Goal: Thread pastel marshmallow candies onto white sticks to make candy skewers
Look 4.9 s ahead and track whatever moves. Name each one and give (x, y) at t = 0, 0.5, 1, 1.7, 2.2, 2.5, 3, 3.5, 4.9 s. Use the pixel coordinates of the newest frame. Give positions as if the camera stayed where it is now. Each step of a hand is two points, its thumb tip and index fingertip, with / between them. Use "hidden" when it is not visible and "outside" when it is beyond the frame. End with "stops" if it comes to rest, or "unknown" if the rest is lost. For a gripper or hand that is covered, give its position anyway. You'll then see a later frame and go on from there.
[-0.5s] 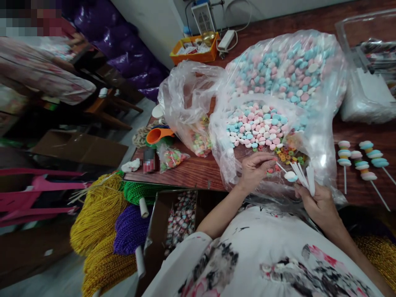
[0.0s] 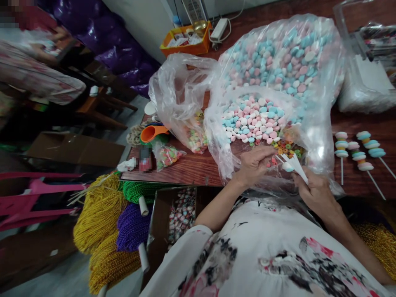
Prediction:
bundle of white sticks: (298, 168) (300, 167) (298, 166) (301, 163) (304, 162) (303, 162) (303, 161) (298, 173) (300, 175)
candy skewer with blue-white marshmallow: (288, 166) (284, 164) (283, 164) (288, 164) (291, 163) (290, 163) (290, 163) (284, 171) (284, 174)
left hand: (274, 156)/(279, 154) (273, 151)/(268, 135) (281, 164)/(277, 159) (255, 154)/(258, 154) (269, 160)/(270, 161) (254, 155)/(255, 155) (273, 167)/(275, 164) (272, 156)/(269, 156) (285, 178)/(281, 171)
right hand: (295, 176)/(293, 179) (290, 173)/(287, 178) (289, 172)/(290, 181) (292, 173)/(293, 180) (293, 172)/(295, 181) (293, 173)/(295, 181) (294, 172)/(295, 181) (291, 180)/(292, 188) (288, 181)/(290, 191)

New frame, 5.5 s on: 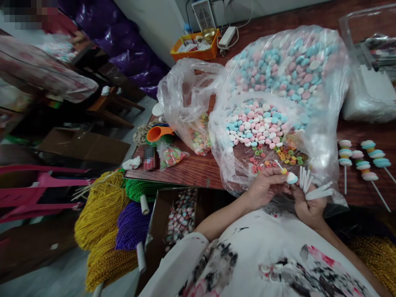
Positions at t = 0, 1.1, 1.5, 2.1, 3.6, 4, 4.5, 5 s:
bundle of white sticks: (311, 186) (327, 174) (315, 171) (300, 173) (304, 168) stops
candy skewer with blue-white marshmallow: (290, 177) (303, 168) (295, 171) (284, 172) (288, 169) stops
left hand: (290, 179)/(288, 177) (259, 155)/(262, 157) (275, 166)/(275, 167) (270, 162)/(271, 160) (245, 143)/(249, 145) (252, 146)/(255, 148) (261, 154)/(259, 149) (256, 154)/(261, 153)
right hand: (291, 187)/(289, 186) (301, 177)/(302, 183) (299, 180)/(299, 188) (289, 182)/(290, 189) (291, 178)/(293, 187) (291, 179)/(292, 187) stops

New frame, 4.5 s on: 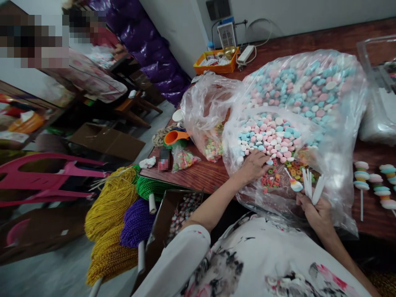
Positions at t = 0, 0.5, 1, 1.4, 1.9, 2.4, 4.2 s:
bundle of white sticks: (311, 186) (313, 187) (304, 186) (304, 188) (303, 189) (310, 189) hidden
candy skewer with blue-white marshmallow: (296, 185) (298, 185) (289, 183) (289, 185) (288, 186) (289, 185) hidden
blue and pink marshmallow: hidden hidden (276, 164) (274, 164) (276, 168) (287, 173) hidden
left hand: (271, 166)/(269, 161) (266, 166)/(271, 165) (274, 167)/(274, 157) (272, 167)/(273, 159) (277, 173)/(277, 167) (287, 180)/(289, 176) (292, 173)/(294, 176)
right hand: (299, 194)/(299, 202) (301, 195)/(300, 202) (293, 193)/(292, 199) (296, 196)/(295, 205) (292, 196)/(292, 206) (290, 194)/(288, 202) unknown

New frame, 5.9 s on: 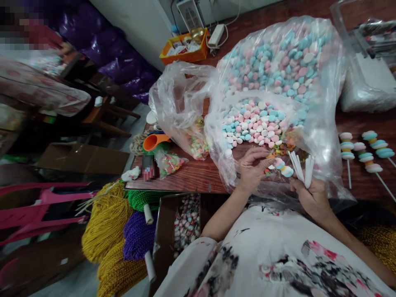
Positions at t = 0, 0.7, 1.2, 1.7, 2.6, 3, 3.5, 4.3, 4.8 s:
pink marshmallow: hidden hidden hidden hidden hidden hidden (254, 153) (262, 155) (261, 155)
left hand: (276, 160)/(268, 154) (273, 154)/(269, 152) (274, 159)/(276, 157) (275, 160)/(282, 162) (236, 150)/(237, 149) (237, 147)/(238, 147) (252, 151)/(249, 141) (267, 159)/(261, 151) (265, 160)/(260, 153)

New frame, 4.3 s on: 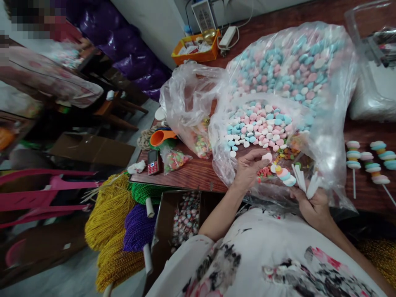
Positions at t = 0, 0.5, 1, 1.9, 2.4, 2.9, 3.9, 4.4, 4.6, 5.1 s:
bundle of white sticks: (306, 181) (303, 183) (298, 180) (300, 178) (324, 182) (352, 187) (313, 167) (324, 172) (317, 172) (315, 169)
candy skewer with blue-white marshmallow: (287, 177) (286, 178) (284, 176) (285, 174) (327, 171) (390, 167) stops
blue and pink marshmallow: (283, 174) (282, 175) (280, 173) (282, 170) (324, 167) (385, 163) stops
pink marshmallow: (267, 158) (265, 158) (271, 159) (278, 163) (319, 159) (378, 152) stops
left hand: (271, 163)/(266, 154) (269, 164)/(264, 156) (270, 165)/(273, 160) (275, 165)/(280, 157) (262, 159)/(264, 152) (270, 168)/(273, 168) (278, 149)/(276, 150) (272, 174)/(276, 174) (274, 172)/(280, 171) (282, 173)/(283, 175)

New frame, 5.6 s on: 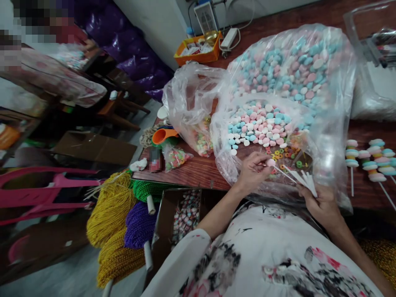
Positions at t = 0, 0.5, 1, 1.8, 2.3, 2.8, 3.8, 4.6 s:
bundle of white sticks: (306, 181) (300, 180) (303, 181) (332, 167) (310, 170) (311, 170) (315, 169) (299, 176)
pink and white marshmallow: (271, 163) (267, 161) (283, 163) (307, 165) (294, 172) (294, 172) (296, 171) (289, 176)
single white stick: (285, 174) (284, 174) (280, 174) (303, 159) (288, 166) (289, 164) (292, 164) (282, 172)
right hand: (300, 188)/(298, 193) (298, 188)/(292, 189) (288, 187)/(285, 192) (307, 174)/(307, 182) (299, 178)/(301, 190) (299, 179)/(300, 189) (300, 180)/(300, 187) (296, 183)/(297, 191)

